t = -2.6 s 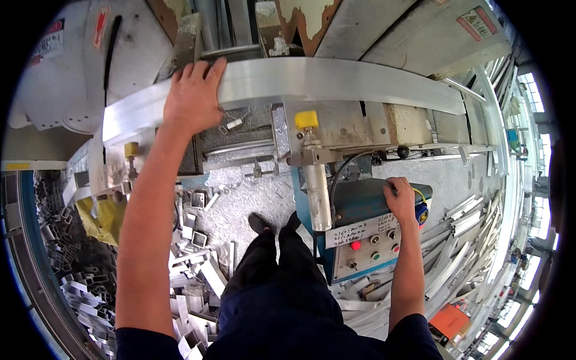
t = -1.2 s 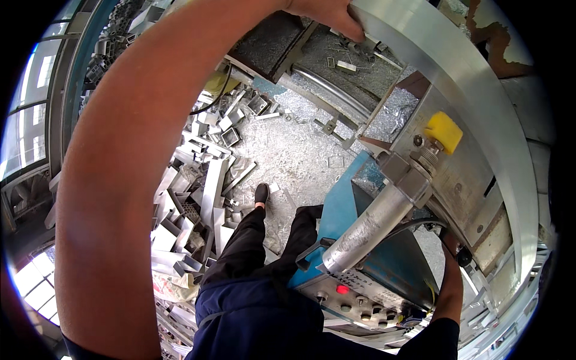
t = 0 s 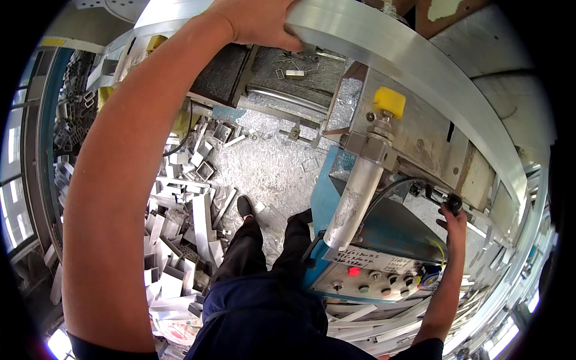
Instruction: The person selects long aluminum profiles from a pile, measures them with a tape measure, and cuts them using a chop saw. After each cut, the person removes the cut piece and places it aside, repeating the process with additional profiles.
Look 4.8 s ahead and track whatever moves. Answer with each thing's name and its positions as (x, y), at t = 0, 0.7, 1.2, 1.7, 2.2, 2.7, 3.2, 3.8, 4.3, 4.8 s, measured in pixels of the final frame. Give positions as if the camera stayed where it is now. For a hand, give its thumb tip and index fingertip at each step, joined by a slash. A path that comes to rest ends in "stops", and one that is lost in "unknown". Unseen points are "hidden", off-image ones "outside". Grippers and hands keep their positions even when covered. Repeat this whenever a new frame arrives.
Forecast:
long rectangular aluminum profile: (405, 49) (406, 53) (404, 52) (402, 49) (395, 47) stops
right hand: (445, 206)/(446, 202) (438, 200)/(439, 199) (437, 200)/(438, 198) (436, 199)/(438, 196) (436, 197)/(435, 200) stops

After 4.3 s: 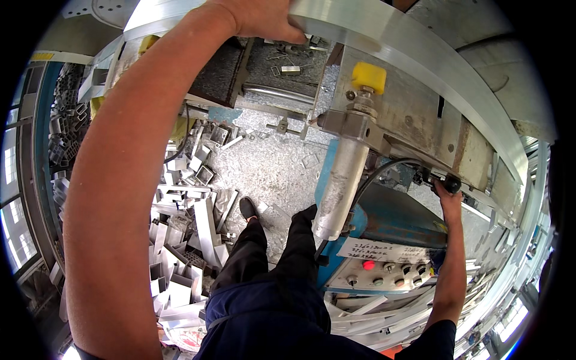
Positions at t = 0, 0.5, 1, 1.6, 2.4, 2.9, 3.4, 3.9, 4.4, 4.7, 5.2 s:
long rectangular aluminum profile: (393, 32) (392, 31) (391, 31) (391, 31) (390, 34) (373, 39) (368, 34) (372, 35) (400, 43) (406, 40) (432, 55)
right hand: (437, 182)/(437, 182) (437, 181)/(438, 182) (436, 182)/(438, 182) (435, 184)/(437, 184) (435, 183)/(437, 182) (430, 201)/(436, 181) (432, 190)/(434, 178) (436, 199)/(439, 189) (386, 293)/(394, 288) (338, 280)/(351, 279) (344, 268)/(336, 275)

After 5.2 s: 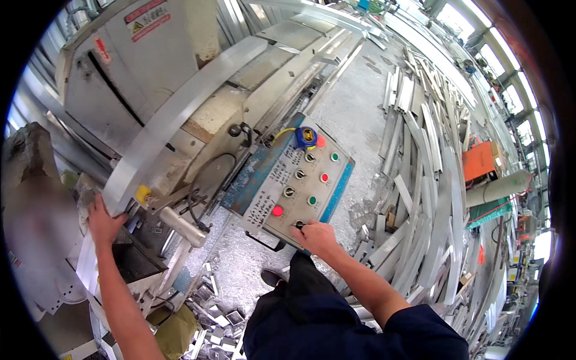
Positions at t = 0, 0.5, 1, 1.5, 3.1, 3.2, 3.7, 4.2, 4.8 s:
long rectangular aluminum profile: (155, 133) (148, 147) (148, 146) (147, 144) hidden hidden hidden hidden hidden
left hand: (122, 217)/(99, 192) (123, 217)/(99, 193) (121, 218)/(98, 194) (122, 218)/(99, 193) (260, 265)/(256, 266) (261, 269)/(256, 270) (263, 287)/(258, 289) (271, 291)/(267, 294) (271, 291)/(265, 293)
right hand: (294, 230)/(307, 237) (321, 189)/(327, 195) (300, 225)/(303, 222) (326, 178)/(331, 166) (313, 175)/(311, 173) stops

